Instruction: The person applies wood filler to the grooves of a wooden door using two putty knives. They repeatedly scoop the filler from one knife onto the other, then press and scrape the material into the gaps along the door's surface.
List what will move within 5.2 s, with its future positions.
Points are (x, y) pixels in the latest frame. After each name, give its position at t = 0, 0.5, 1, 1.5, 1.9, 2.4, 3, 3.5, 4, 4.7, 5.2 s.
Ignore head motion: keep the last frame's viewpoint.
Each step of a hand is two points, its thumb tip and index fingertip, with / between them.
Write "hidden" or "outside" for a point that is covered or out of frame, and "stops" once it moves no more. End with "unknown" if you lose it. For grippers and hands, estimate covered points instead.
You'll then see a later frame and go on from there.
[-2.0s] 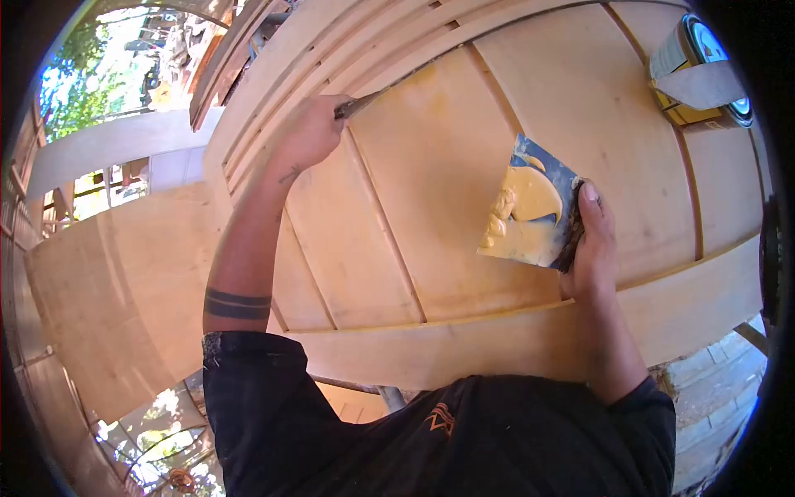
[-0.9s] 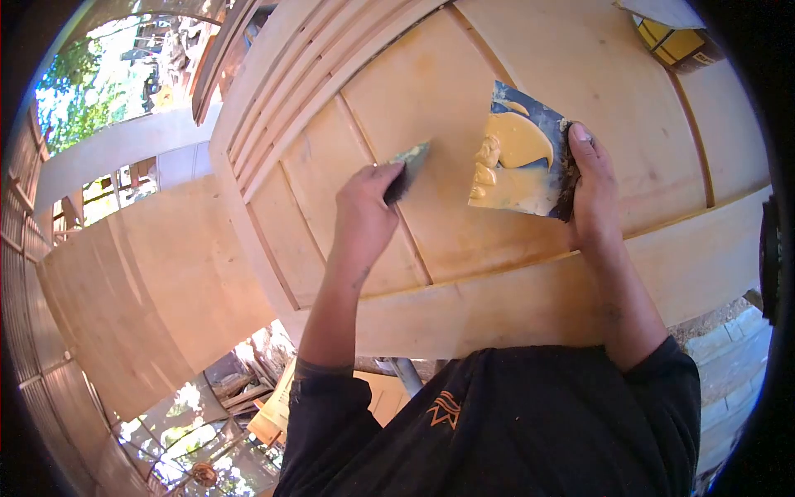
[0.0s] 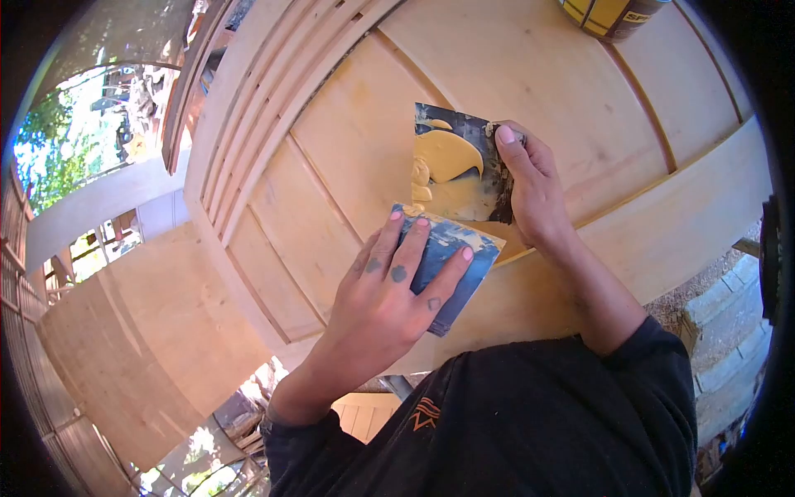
dark metal putty scraper blade: (445, 265) (264, 143) (287, 118) (298, 140) (366, 220) (416, 304) (287, 217) (415, 314) (375, 292) (260, 168) (293, 145)
metal scraper blade loaded with yellow filler: (461, 165) (464, 156) (460, 150) (458, 160) (459, 164) (467, 161) (453, 178) (435, 198) (432, 220) (508, 236) (532, 262)
left hand: (430, 288)/(466, 254) (264, 162)/(263, 141) (275, 138)/(285, 111) (292, 154)/(299, 136) (346, 245)/(358, 213) (401, 330)/(410, 291) (297, 237)/(283, 200) (412, 313)/(405, 301) (370, 294)/(364, 279) (253, 187)/(259, 162) (278, 168)/(293, 148)
right hand: (504, 126)/(483, 145) (516, 120)/(494, 138) (508, 113)/(490, 134) (507, 119)/(485, 138) (510, 124)/(484, 136) (514, 126)/(490, 128) (501, 136)/(471, 145) (489, 159)/(456, 167) (489, 181)/(457, 187) (554, 214)/(529, 205) (575, 256)/(550, 231)

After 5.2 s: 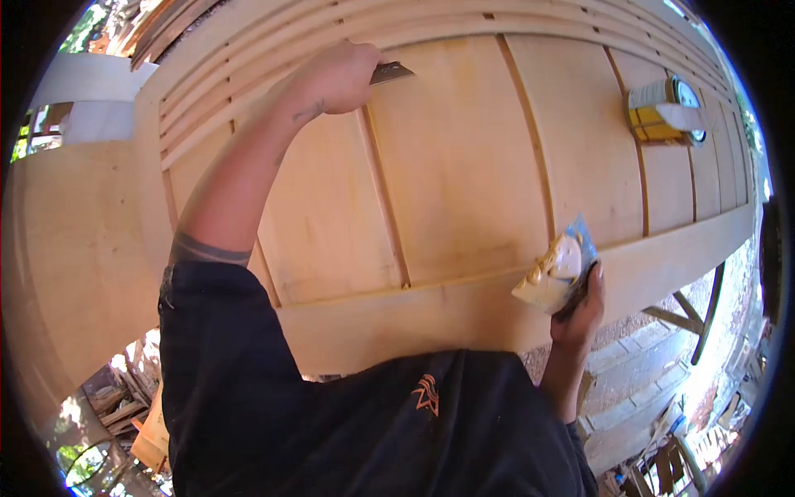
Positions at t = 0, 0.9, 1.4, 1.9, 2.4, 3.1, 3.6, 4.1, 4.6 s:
dark metal putty scraper blade: (388, 72) (394, 226) (413, 292) (416, 316) (447, 270) (290, 293) (386, 225) (394, 240) (399, 241)
metal scraper blade loaded with yellow filler: (559, 270) (543, 294) (506, 321) (509, 326) (495, 364) (526, 304) (548, 304) (556, 303) (558, 307)
left hand: (355, 83)/(377, 75) (365, 232)/(395, 213) (396, 267)/(423, 286) (392, 311)/(415, 320) (412, 274)/(448, 271) (232, 292)/(241, 240) (372, 208)/(361, 195) (378, 234)/(365, 213) (380, 235)/(367, 214)
right hand: (600, 268)/(578, 249) (588, 281)/(562, 267) (571, 295)/(541, 300) (583, 310)/(550, 308) (559, 325)/(529, 338) (579, 277)/(558, 277) (593, 293)/(573, 282) stops

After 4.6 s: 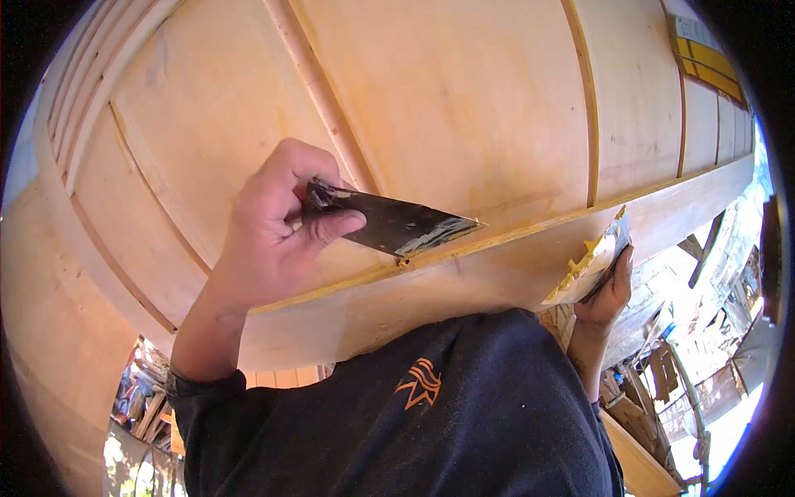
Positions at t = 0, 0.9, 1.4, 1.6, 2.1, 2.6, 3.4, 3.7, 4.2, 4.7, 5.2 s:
dark metal putty scraper blade: (393, 225) (430, 228) (430, 215) (424, 213) (397, 210) (274, 150) (396, 296) (438, 399) (462, 449) (409, 352) (426, 434)
metal scraper blade loaded with yellow filler: (594, 261) (593, 262) (592, 262) (592, 261) (592, 257) (594, 261) (553, 227) (575, 232) (560, 363) (603, 355) (588, 345)
left hand: (357, 218)/(326, 187) (410, 219)/(402, 182) (417, 205)/(411, 164) (407, 203)/(399, 165) (376, 197)/(361, 169) (228, 153)/(214, 108) (389, 328)/(410, 273) (425, 401)/(453, 421) (447, 438)/(468, 465) (389, 400)/(385, 331) (404, 470)/(406, 413)
right hand: (632, 252)/(611, 223) (629, 254)/(609, 225) (630, 255)/(608, 226) (630, 254)/(609, 224) (631, 255)/(610, 223) (631, 254)/(609, 224) (611, 192)/(573, 185) (635, 201)/(600, 191) (628, 294)/(572, 309) (686, 292)/(641, 313) (673, 289)/(634, 307)

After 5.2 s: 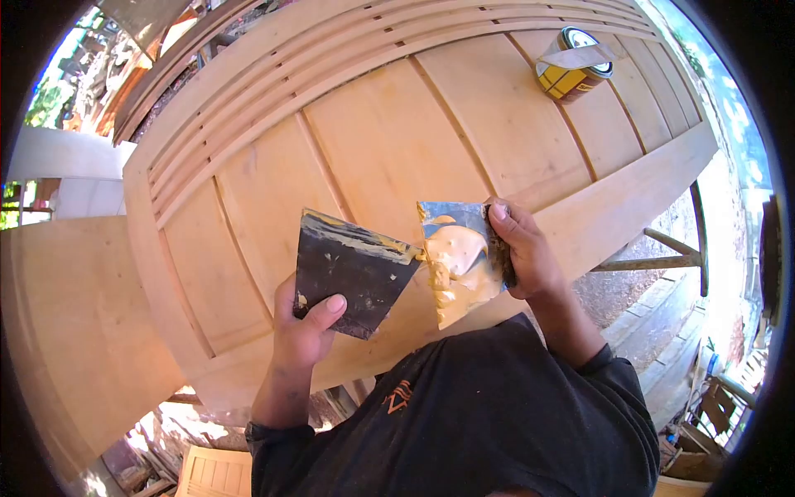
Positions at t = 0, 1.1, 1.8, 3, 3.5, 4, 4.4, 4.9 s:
dark metal putty scraper blade: (350, 272) (323, 301) (370, 308) (323, 221) (346, 231) (358, 232) (365, 236) (375, 234)
metal scraper blade loaded with yellow filler: (462, 257) (469, 228) (456, 225) (521, 256) (558, 261) stops
left hand: (338, 297)/(342, 262) (328, 321)/(318, 295) (364, 319)/(373, 314) (311, 229)/(306, 209) (337, 238)/(341, 217) (343, 238)/(353, 219) (347, 243)/(360, 224) (351, 244)/(370, 225)
right hand: (496, 200)/(482, 226) (500, 196)/(471, 203) (487, 195)/(457, 197) (560, 236)/(541, 235) (577, 248)/(562, 238) (579, 243)/(563, 240) stops

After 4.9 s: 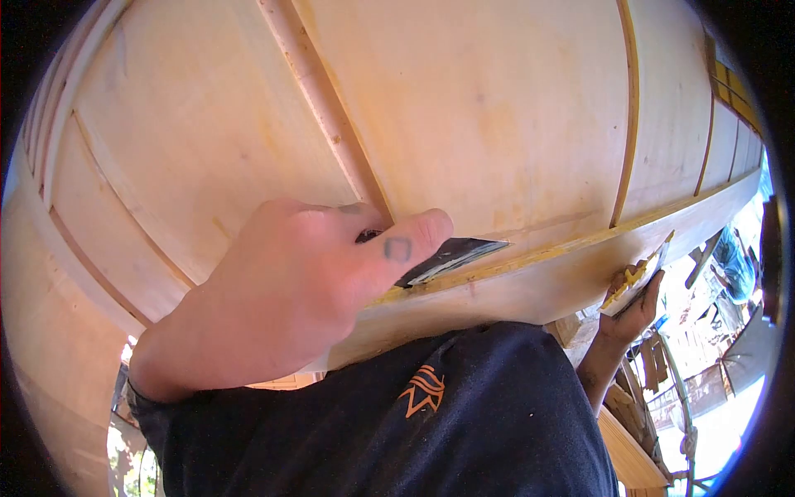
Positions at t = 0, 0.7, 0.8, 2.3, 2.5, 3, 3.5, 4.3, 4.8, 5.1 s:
dark metal putty scraper blade: (445, 256) (378, 282) (379, 284) (379, 230) (456, 269) (516, 331) (461, 311) (427, 272) (444, 279) (460, 282)
metal scraper blade loaded with yellow filler: (638, 276) (638, 274) (638, 274) (608, 276) (589, 298) (576, 402) (566, 391) (596, 285) stops
left hand: (378, 261)/(433, 226) (356, 294)/(438, 245) (356, 299)/(439, 247) (341, 262)/(314, 138) (406, 322)/(380, 173) (480, 403)/(456, 231) (417, 374)/(359, 234) (372, 292)/(413, 233) (374, 297)/(438, 244) (377, 320)/(449, 256)
right hand: (665, 276)/(646, 255) (663, 274)/(647, 254) (663, 274)/(648, 255) (651, 266)/(631, 231) (653, 260)/(621, 257) (657, 351)/(618, 361) (651, 341)/(608, 346) (646, 266)/(624, 247) (649, 264)/(623, 246) (644, 269)/(624, 241)

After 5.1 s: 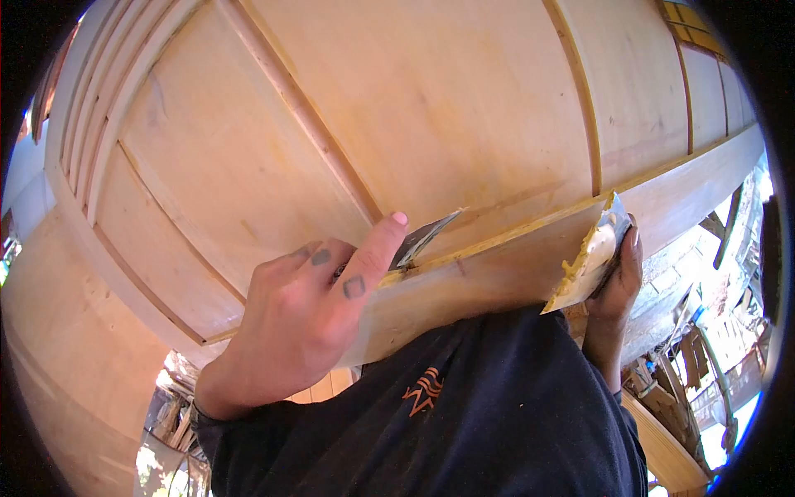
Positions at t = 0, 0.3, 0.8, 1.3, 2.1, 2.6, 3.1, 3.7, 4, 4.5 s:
dark metal putty scraper blade: (417, 240) (429, 240) (399, 246) (432, 253) (376, 252) (384, 250) (383, 271) (215, 256) (230, 261) (322, 258)
metal scraper blade loaded with yellow filler: (591, 256) (592, 256) (590, 254) (588, 256) (588, 254) (540, 299) (541, 338) (632, 263) (668, 234) (670, 222)
left hand: (358, 279)/(398, 214) (364, 284)/(407, 232) (350, 278)/(377, 220) (369, 280)/(411, 241) (322, 281)/(335, 222) (336, 291)/(313, 190) (356, 315)/(315, 214) (211, 293)/(179, 227) (209, 283)/(191, 227) (312, 285)/(323, 245)
right hand: (637, 232)/(611, 208) (638, 233)/(611, 208) (638, 233)/(611, 208) (636, 233)/(609, 208) (636, 225)/(608, 214) (606, 238)/(572, 254) (617, 278)/(575, 293) (656, 227)/(640, 221) (673, 211)/(667, 204) (677, 181)/(669, 189)

